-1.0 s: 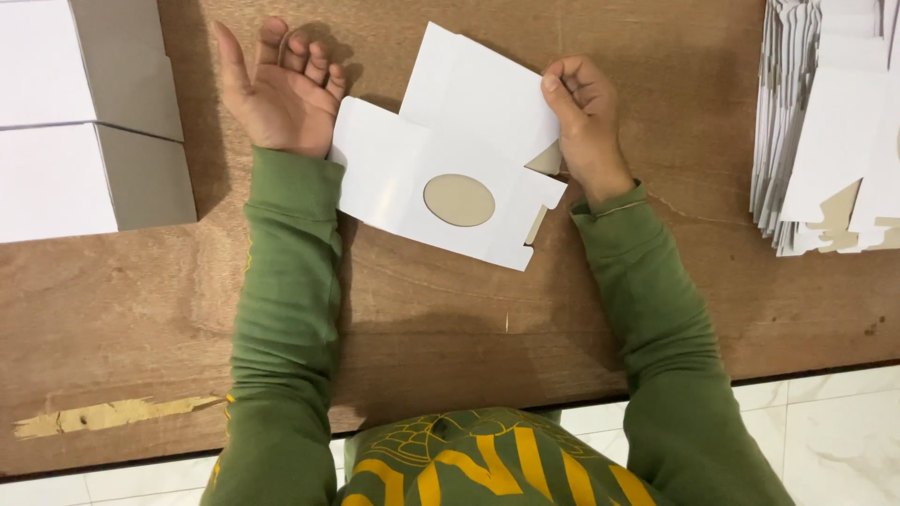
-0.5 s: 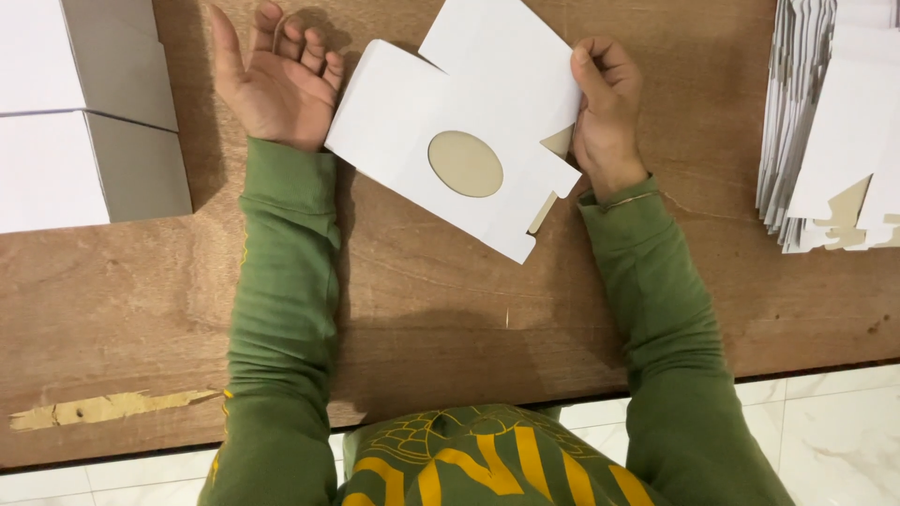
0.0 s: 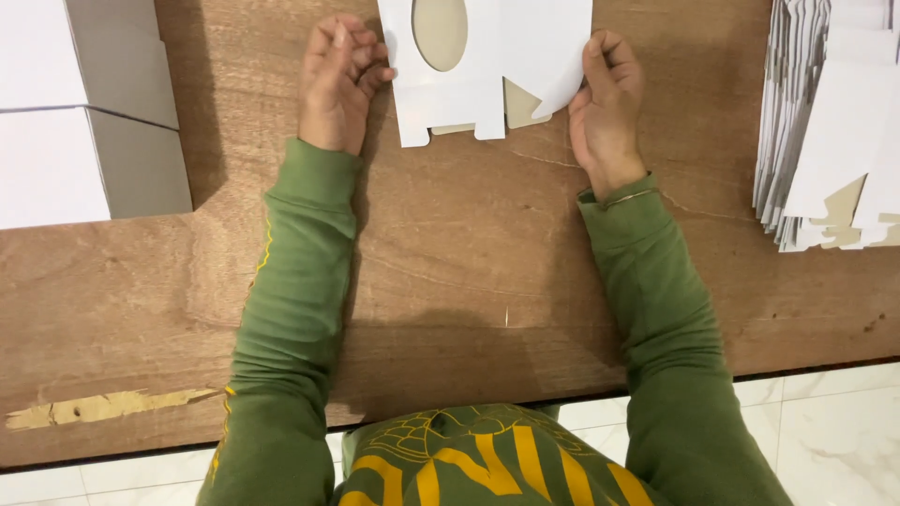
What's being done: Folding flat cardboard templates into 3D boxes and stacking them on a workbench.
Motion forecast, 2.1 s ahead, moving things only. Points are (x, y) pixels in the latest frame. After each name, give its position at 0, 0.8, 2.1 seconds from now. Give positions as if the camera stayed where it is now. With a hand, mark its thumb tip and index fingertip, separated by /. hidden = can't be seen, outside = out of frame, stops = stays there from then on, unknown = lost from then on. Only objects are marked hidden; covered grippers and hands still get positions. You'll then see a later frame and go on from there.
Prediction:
white cardboard box template with oval window: (481, 42) (458, 29) (462, 29)
left hand: (345, 31)/(355, 29) (392, 76)/(392, 14) (395, 55)/(414, 13)
right hand: (592, 42)/(586, 56) (554, 59)/(543, 42) (532, 92)/(543, 43)

